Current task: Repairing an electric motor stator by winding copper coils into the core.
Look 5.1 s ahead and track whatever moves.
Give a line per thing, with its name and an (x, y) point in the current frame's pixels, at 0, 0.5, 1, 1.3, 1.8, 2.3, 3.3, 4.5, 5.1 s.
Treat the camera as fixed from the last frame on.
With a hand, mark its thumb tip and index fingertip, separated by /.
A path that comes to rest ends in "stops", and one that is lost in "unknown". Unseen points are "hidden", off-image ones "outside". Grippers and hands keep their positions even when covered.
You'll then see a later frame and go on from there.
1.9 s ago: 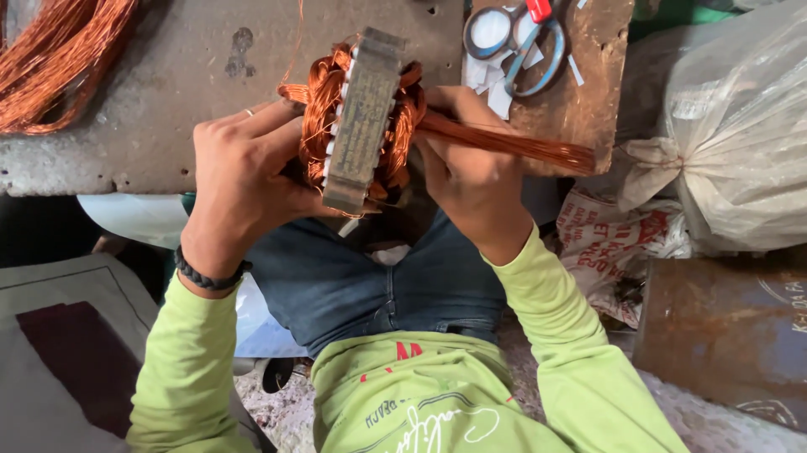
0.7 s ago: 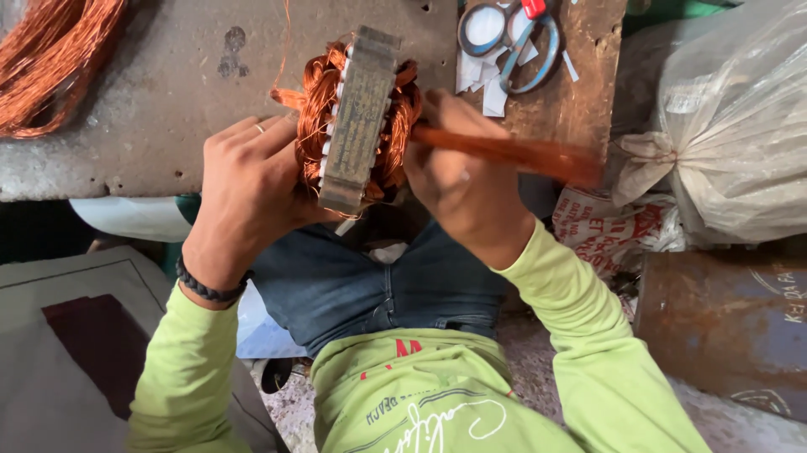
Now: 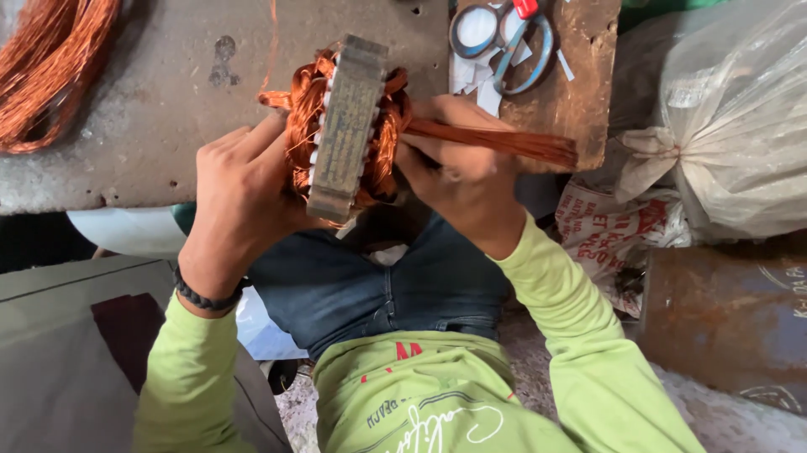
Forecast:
steel stator with copper windings: (347, 130) (344, 136) (343, 136) (345, 141) (337, 125) (336, 114) (323, 125) (335, 95) (337, 95)
copper wire coil loop: (494, 140) (492, 142) (496, 123) (489, 147) (470, 166) (420, 119) (386, 195) (395, 169) (385, 174)
left hand: (354, 206)/(313, 140) (354, 208)/(314, 138) (353, 213)/(322, 127) (348, 205)/(319, 132) (345, 205)/(308, 130) (340, 192)/(231, 94) (239, 138)/(260, 117) (310, 189)/(281, 113) (275, 151)/(304, 108)
right hand: (400, 142)/(405, 123) (398, 144)/(406, 129) (407, 125)/(410, 105) (416, 143)/(412, 128) (420, 201)/(404, 183) (449, 111)/(439, 55) (387, 158)/(395, 148) (390, 127)/(393, 114) (386, 148)/(386, 123)

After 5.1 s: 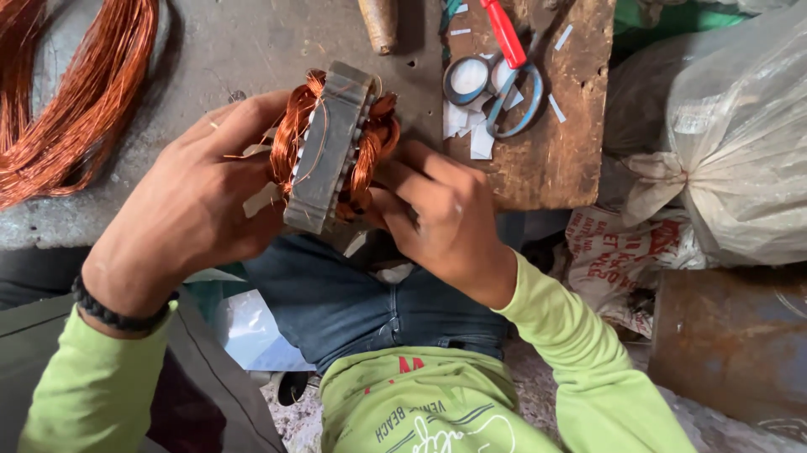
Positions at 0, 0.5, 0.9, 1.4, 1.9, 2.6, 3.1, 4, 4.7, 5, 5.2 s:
steel stator with copper windings: (330, 147) (344, 152) (348, 151) (349, 156) (345, 149) (343, 149) (347, 150) (355, 150) (376, 140) (374, 133) (365, 153)
copper wire coil loop: (377, 218) (382, 219) (387, 219) (393, 231) (407, 247) (406, 242) (409, 242) (403, 235) (456, 234) stops
small white insulation paper piece: (482, 142) (482, 142) (482, 142) (482, 142) (482, 142) (482, 142) (482, 142) (482, 142) (513, 155) (531, 189) (539, 195)
left hand: (275, 200)/(300, 162) (274, 187)/(310, 150) (290, 150)/(301, 140) (279, 161)/(306, 142) (286, 161)/(306, 145) (286, 155)/(309, 137) (286, 157)/(298, 154) (297, 199)/(317, 157) (341, 228)/(313, 164) (388, 176)/(336, 104) (369, 209)/(327, 149)
right hand: (379, 193)/(377, 171) (385, 196)/(385, 175) (390, 192)/(392, 178) (393, 188)/(393, 162) (386, 184)/(390, 166) (385, 187)/(391, 169) (388, 188)/(389, 174) (395, 195)/(397, 182) (510, 207)/(509, 164) (540, 206)/(528, 201) (546, 208)/(528, 197)

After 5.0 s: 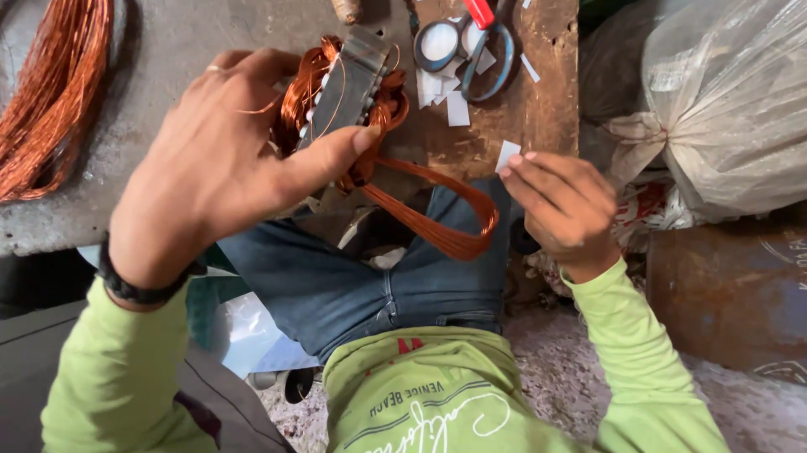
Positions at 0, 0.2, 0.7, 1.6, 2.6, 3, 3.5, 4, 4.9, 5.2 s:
steel stator with copper windings: (343, 107) (335, 127) (306, 141) (315, 142) (311, 147) (310, 148) (314, 146) (324, 148) (295, 130) (318, 139)
copper wire coil loop: (438, 208) (442, 212) (438, 201) (406, 207) (482, 195) (371, 206) (385, 217) (379, 209) (371, 195) (373, 200)
small white insulation paper piece: (508, 156) (517, 161) (514, 167) (401, 181) hidden hidden hidden hidden hidden hidden
left hand: (360, 147)/(303, 82) (344, 183)/(297, 127) (324, 208)/(308, 144) (333, 205)/(308, 142) (334, 214)/(315, 137) (329, 212)/(316, 141) (331, 213)/(310, 138) (338, 216)/(311, 135) (301, 190)/(258, 104) (328, 200)/(265, 104)
right hand: (519, 174)/(506, 170) (526, 176)/(506, 165) (521, 169)/(518, 162) (423, 176)/(418, 158) (365, 166)/(364, 154) (370, 160)/(375, 147) (363, 142)/(397, 113) (368, 176)/(362, 159) (375, 161)/(390, 138) (386, 175)/(366, 165)

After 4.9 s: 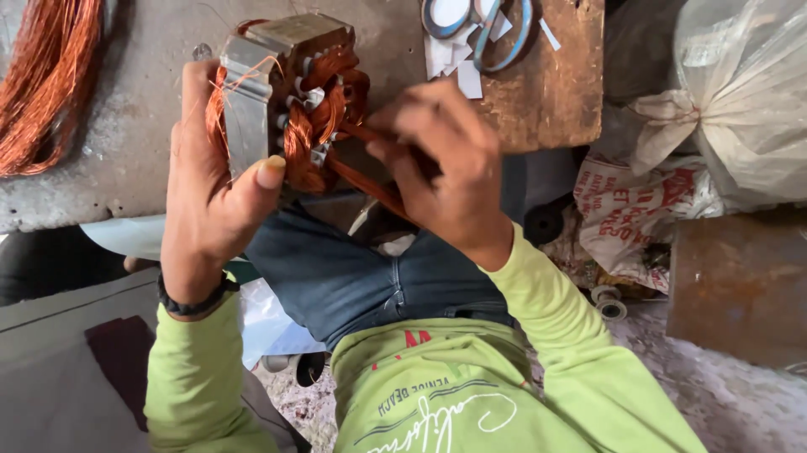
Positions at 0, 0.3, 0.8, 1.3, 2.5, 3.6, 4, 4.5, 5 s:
steel stator with copper windings: (285, 103) (311, 113) (325, 67) (272, 106) (295, 153) stops
copper wire coil loop: (372, 176) (375, 182) (376, 172) (393, 195) (461, 157) (440, 211) (429, 180) (392, 182) (345, 164)
left hand: (288, 166)/(247, 75) (319, 178)/(254, 75) (331, 102)/(224, 10) (304, 119)/(237, 45) (216, 103)/(177, 20) (431, 312)/(444, 308) (423, 225)/(431, 187) (390, 188)/(389, 158) (259, 237)/(87, 179)
right hand: (373, 138)/(387, 112) (385, 154)/(363, 143) (399, 146)/(368, 127) (422, 224)/(401, 152) (576, 158)/(548, 188) (489, 297)/(481, 267) (400, 192)/(422, 177) (360, 187)/(293, 113) (359, 178)/(299, 82)

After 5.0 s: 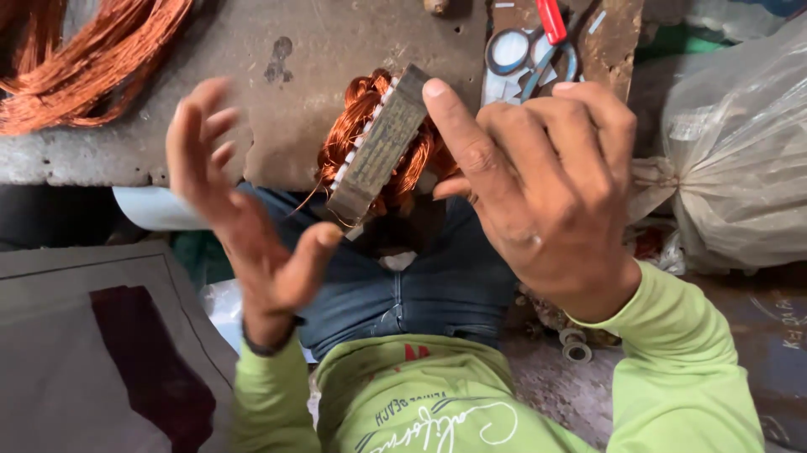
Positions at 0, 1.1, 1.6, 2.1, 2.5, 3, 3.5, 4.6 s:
steel stator with copper windings: (381, 145) (387, 148) (375, 157) (374, 162) (363, 158) (361, 150) (361, 152) (354, 148)
copper wire coil loop: (444, 164) hidden (479, 159) (481, 134) (476, 148) (479, 146) (476, 141) (471, 140)
left hand: (337, 218)/(201, 136) (358, 173)/(373, 185) (355, 178)/(376, 184) (344, 168)/(353, 154) (353, 150)/(347, 130) (361, 153)/(360, 131) (344, 161)/(338, 154) (328, 155)/(342, 150)
right hand: (442, 179)/(437, 86) (467, 129)/(431, 93) (464, 202)/(455, 174) (452, 163)/(470, 159) (448, 166)/(447, 155) (429, 158)/(430, 143) (428, 173)/(434, 157) (520, 155)/(544, 110)

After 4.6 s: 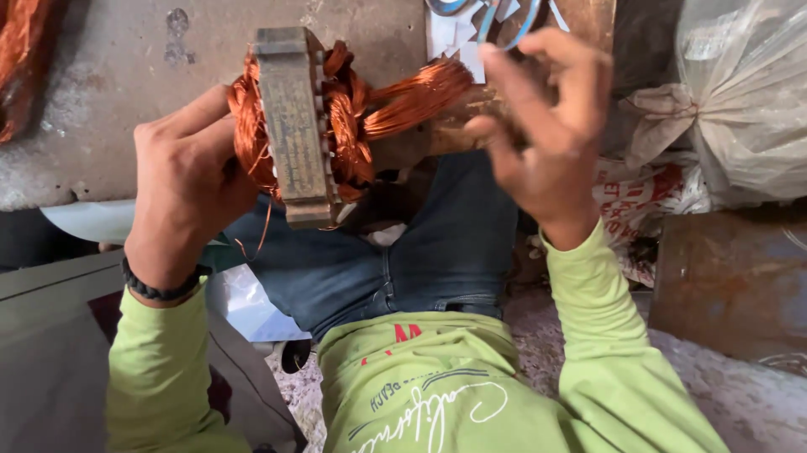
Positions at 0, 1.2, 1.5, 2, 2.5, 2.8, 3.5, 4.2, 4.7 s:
steel stator with copper windings: (296, 126) (311, 132) (310, 131) (311, 126) (311, 127) (313, 127) (308, 126) (302, 122) (288, 97)
copper wire coil loop: (419, 99) (423, 104) (425, 101) (427, 89) (426, 90) (429, 89) (423, 92) (415, 104) (379, 104)
small white insulation paper piece: (473, 62) (397, 153) hidden hidden hidden hidden hidden hidden hidden
left hand: (256, 138)/(268, 132) (268, 149)/(268, 134) (265, 152)/(267, 131) (266, 142)/(265, 134) (266, 146)/(267, 135) (270, 146)/(268, 134) (268, 144)/(264, 134) (260, 145)/(265, 115) (250, 113)/(282, 105)
right hand: (475, 109)/(497, 51) (424, 144)/(417, 132) (384, 145)/(391, 133) (378, 143)/(401, 130) (377, 140)/(402, 131) (379, 140)/(405, 135) (377, 134)/(394, 129) (335, 213)/(330, 178) (378, 108)/(376, 112)

